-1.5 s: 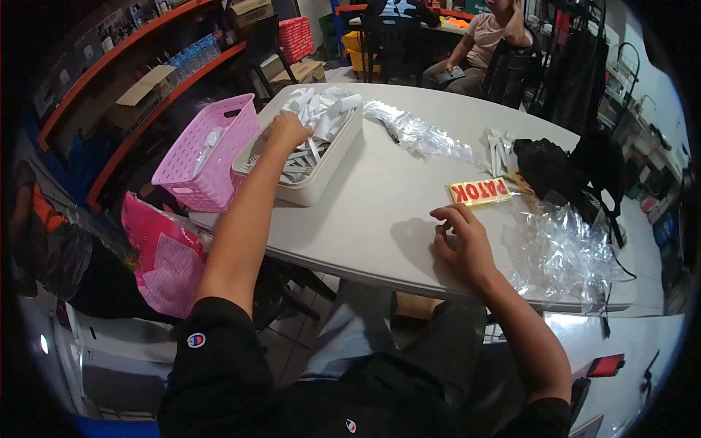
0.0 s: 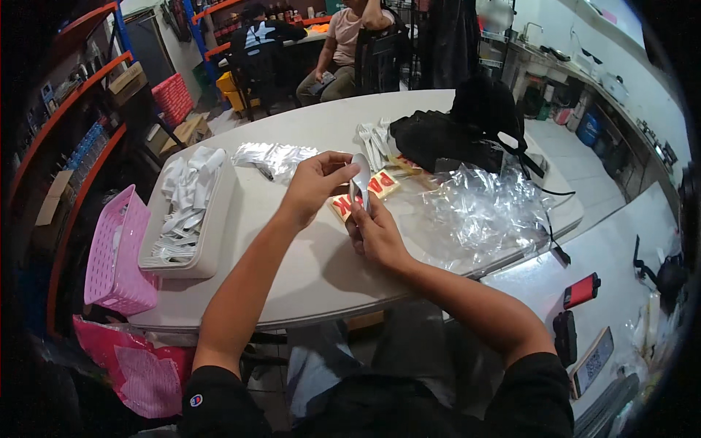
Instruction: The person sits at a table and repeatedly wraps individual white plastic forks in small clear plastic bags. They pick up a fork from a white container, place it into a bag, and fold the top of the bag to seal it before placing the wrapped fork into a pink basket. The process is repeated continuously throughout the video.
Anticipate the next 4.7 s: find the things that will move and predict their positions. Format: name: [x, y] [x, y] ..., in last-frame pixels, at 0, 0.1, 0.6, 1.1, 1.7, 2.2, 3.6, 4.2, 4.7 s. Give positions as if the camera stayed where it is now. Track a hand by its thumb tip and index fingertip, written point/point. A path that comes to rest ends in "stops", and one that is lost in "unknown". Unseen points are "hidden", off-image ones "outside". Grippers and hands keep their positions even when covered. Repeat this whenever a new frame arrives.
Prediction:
white plastic fork and spoon pair: [361, 184] [359, 185] [346, 202] [347, 202] [345, 206] [343, 203] [341, 204] stops
white paper napkin: hidden hidden hidden hidden hidden hidden [213, 163] [205, 128] [331, 171]
left hand: [354, 169]/[353, 163] [343, 173]/[348, 164] [336, 179]/[337, 167] [335, 182]/[336, 168] [332, 181]/[334, 169] [329, 178]/[332, 171] [203, 165]/[206, 151] [199, 128]/[199, 123] [322, 159]/[328, 155]
right hand: [353, 204]/[347, 200] [356, 201]/[347, 199] [350, 203]/[331, 223] [351, 204]/[333, 220] [348, 207]/[336, 224] [347, 208]/[335, 223] [346, 210]/[340, 229] [343, 214]/[332, 227] [345, 212]/[340, 197]

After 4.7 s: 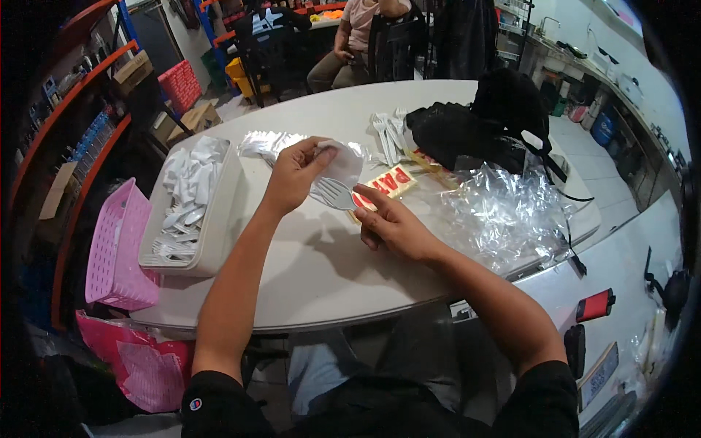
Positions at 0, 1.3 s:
white paper napkin: [343, 164] [340, 204]
left hand: [333, 151]/[340, 147] [345, 206]/[340, 195]
right hand: [357, 210]/[351, 192] [356, 215]/[358, 215]

